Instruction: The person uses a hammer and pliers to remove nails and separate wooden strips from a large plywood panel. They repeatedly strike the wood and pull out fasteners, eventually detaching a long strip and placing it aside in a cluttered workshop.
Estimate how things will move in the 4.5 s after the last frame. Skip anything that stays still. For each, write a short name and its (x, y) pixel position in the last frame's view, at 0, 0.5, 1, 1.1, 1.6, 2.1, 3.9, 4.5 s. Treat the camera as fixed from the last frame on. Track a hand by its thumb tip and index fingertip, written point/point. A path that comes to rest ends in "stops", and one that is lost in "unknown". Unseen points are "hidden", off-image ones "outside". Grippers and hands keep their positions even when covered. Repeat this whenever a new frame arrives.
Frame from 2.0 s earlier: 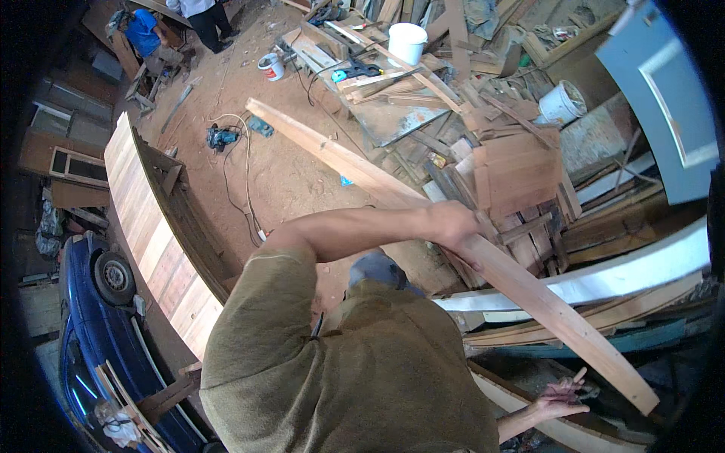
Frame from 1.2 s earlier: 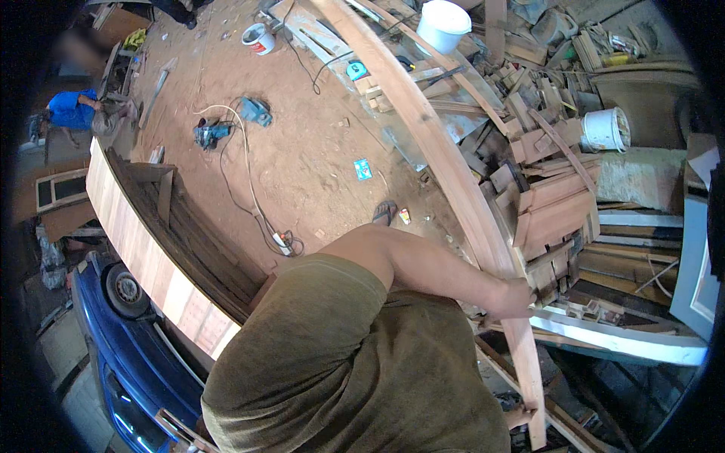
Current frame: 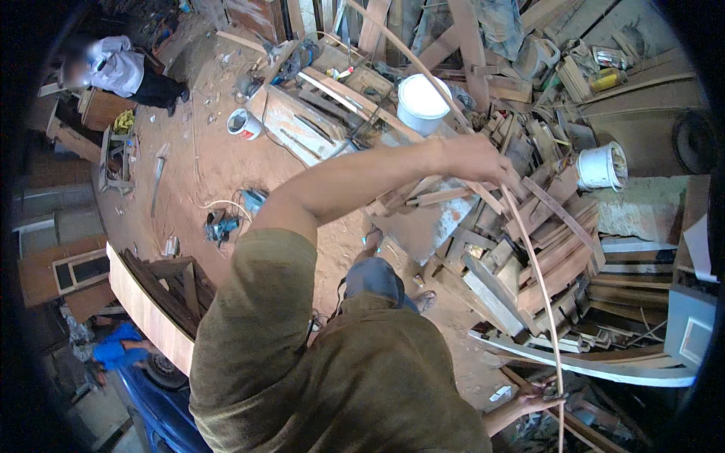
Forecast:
long thin wooden strip: (498, 181) (461, 96) (488, 98) (507, 113) (544, 176) stops
red-handled pliers: (546, 391) (502, 374) (457, 398) (446, 401) (443, 421) (446, 432) (586, 425) (565, 405)
left hand: (493, 181)/(496, 178) (417, 60)/(420, 59) (473, 84)/(465, 79) (512, 135)/(497, 128) outside outside (598, 438)/(604, 442) (592, 432)/(598, 436)
right hand: (563, 400)/(561, 378) (524, 382)/(520, 366) (474, 404)/(465, 391) (462, 407)/(453, 394) (436, 421)/(427, 410) (444, 432)/(440, 428) (581, 428)/(581, 424) (562, 409)/(560, 404)

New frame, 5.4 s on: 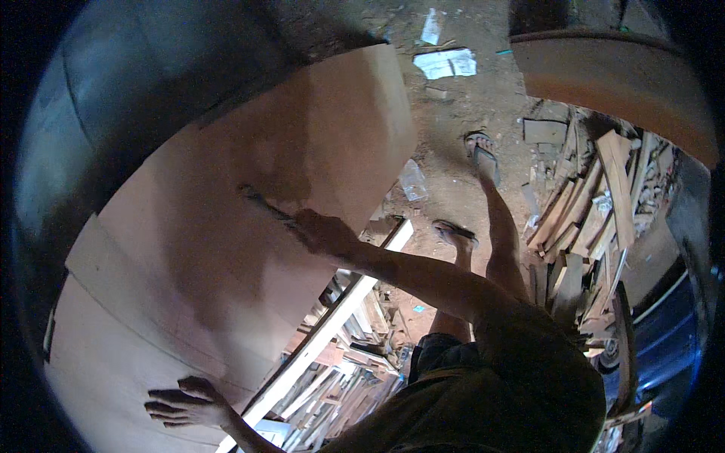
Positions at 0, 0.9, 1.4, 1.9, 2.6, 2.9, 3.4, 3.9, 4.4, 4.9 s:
red-handled pliers: (275, 212) (386, 87) (321, 155) (187, 296) (77, 373) hidden hidden hidden hidden hidden
left hand: (180, 383)/(148, 392) (179, 386)/(159, 395) (177, 369)/(148, 379) (204, 365)/(172, 361) (138, 431)/(117, 431) outside outside unknown
right hand: (296, 235)/(299, 221) (380, 91)/(382, 101) (331, 173)/(336, 170) (214, 321)/(218, 303) (88, 381)/(71, 363) unknown

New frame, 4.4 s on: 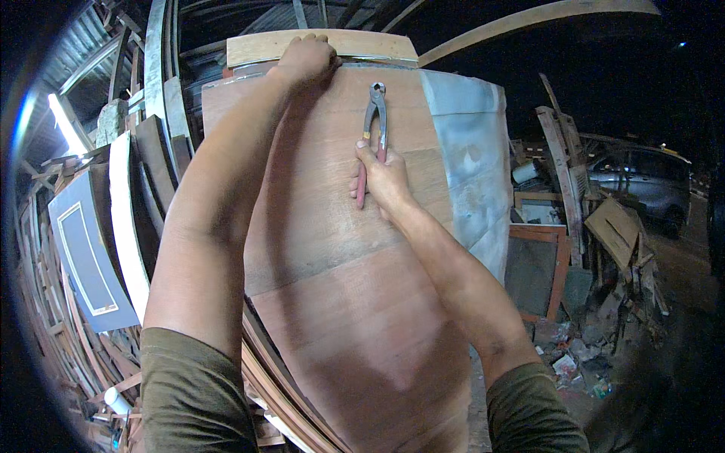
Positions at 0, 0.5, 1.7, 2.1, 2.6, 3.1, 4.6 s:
red-handled pliers: (374, 130) (373, 133) (298, 108) (450, 88) (443, 70) (436, 81) (454, 195)
small wooden sticks: hidden hidden (231, 24) (349, 50) (349, 48) (324, 66) (403, 86)
left hand: (331, 63)/(327, 60) (246, 13)/(246, 12) (227, 42)/(225, 34) (346, 59)/(333, 59) (353, 58)/(335, 56) (344, 51)/(329, 58) (403, 31)/(384, 33)
right hand: (361, 142)/(359, 160) (359, 145)/(359, 158) (296, 130)/(303, 130) (455, 102)/(457, 101) (447, 86)/(448, 84) (440, 96)/(443, 98) (454, 211)/(448, 218)

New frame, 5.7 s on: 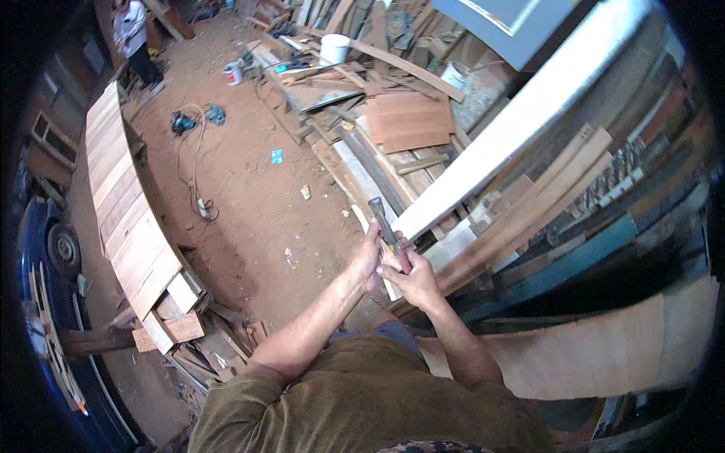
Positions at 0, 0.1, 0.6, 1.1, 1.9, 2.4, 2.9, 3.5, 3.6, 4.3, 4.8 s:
red-handled pliers: (390, 236) (377, 229) (349, 146) (328, 118) (312, 78) (319, 87) (319, 87) hidden hidden hidden hidden
wooden-handled hatchet: (419, 164) (419, 164) (419, 164) (419, 164) (419, 164) (419, 164) (427, 163) (372, 168) (340, 178) (334, 380) (440, 452)
large plywood panel: (566, 357) (566, 357) (566, 357) (566, 357) (566, 357) (566, 357) (566, 357) (566, 357) (566, 357) (566, 357) (622, 361)
small wooden sticks: (379, 249) (366, 244) (331, 143) (319, 100) hidden hidden hidden hidden hidden hidden hidden
left hand: (374, 222)/(398, 233) (355, 210)/(384, 225) (233, 159)/(234, 162) (213, 185)/(215, 194) (316, 54)/(325, 61) (342, 51)/(348, 62) (338, 13)/(329, 17) outside outside/(384, 1) (530, 271)/(532, 274) (608, 324)/(613, 298)
right hand: (382, 268)/(388, 260) (365, 258)/(371, 251) (330, 140)/(332, 146) (319, 96)/(320, 101) (318, 60)/(320, 66) (326, 48)/(338, 51) (406, 173)/(416, 182) (330, 178)/(343, 194) (324, 180)/(335, 194) (332, 369)/(333, 375) (444, 443)/(436, 439)

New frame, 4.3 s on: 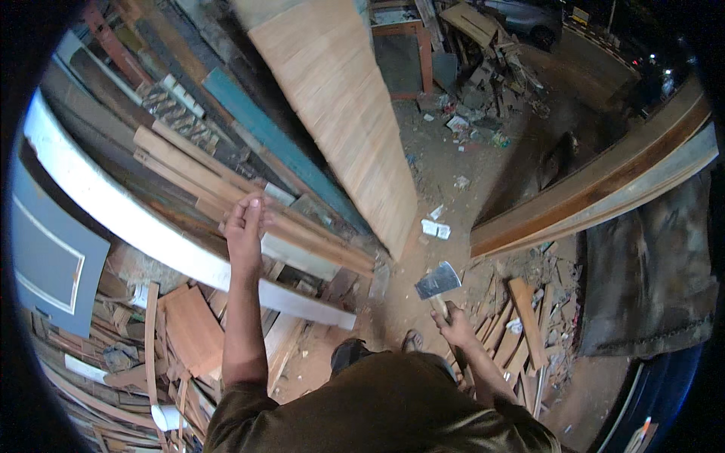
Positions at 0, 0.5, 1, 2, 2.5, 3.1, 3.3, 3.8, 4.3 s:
wooden-handled hatchet: (443, 308) (468, 172) (425, 51) outside outside outside outside outside outside
large plywood panel: (340, 96) (332, 34) (326, 18) (303, 17) (310, 16) (307, 16) (310, 15) (309, 15) (314, 11)
left hand: (253, 199)/(258, 192) (290, 78)/(266, 83) (278, 77)/(272, 80) (272, 85)/(256, 96) (277, 84)/(259, 93) (275, 87)/(258, 96) (278, 84)/(261, 91) (282, 82)/(267, 90) (292, 77)/(274, 83)
right hand: (435, 313)/(442, 307) (459, 173)/(459, 182) (424, 51)/(420, 60) outside outside outside outside outside outside

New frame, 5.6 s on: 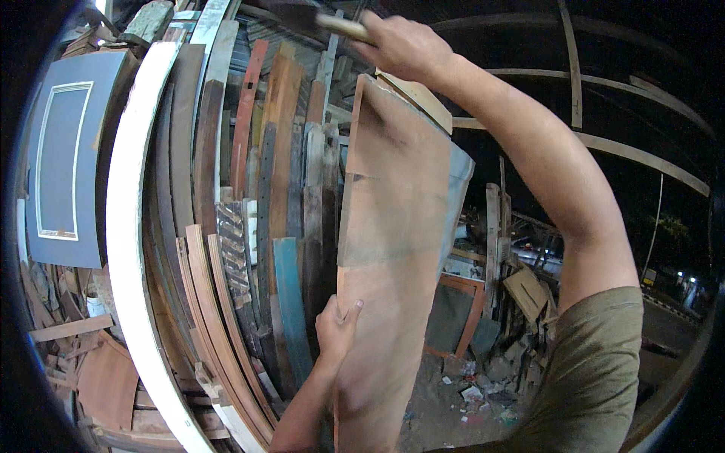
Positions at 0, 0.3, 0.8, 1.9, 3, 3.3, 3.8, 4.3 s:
wooden-handled hatchet: (346, 27) (393, 9) (385, 52) (420, 79) (455, 398) (448, 422) outside outside
large plywood panel: (387, 272) (393, 271) (394, 272) (393, 280) (381, 338) (376, 332) (363, 340) (367, 349)
left hand: (364, 303)/(351, 303) (365, 303)/(352, 306) (365, 303)/(353, 309) (367, 307)/(357, 307) (334, 335)/(338, 331) (333, 335)/(339, 332) (367, 277)/(379, 268) (361, 329)/(362, 317)
right hand: (380, 47)/(381, 32) (399, 25)/(417, 17) (393, 62)/(406, 52) (420, 92)/(439, 88) (453, 405)/(451, 411) (441, 425)/(440, 421) outside outside

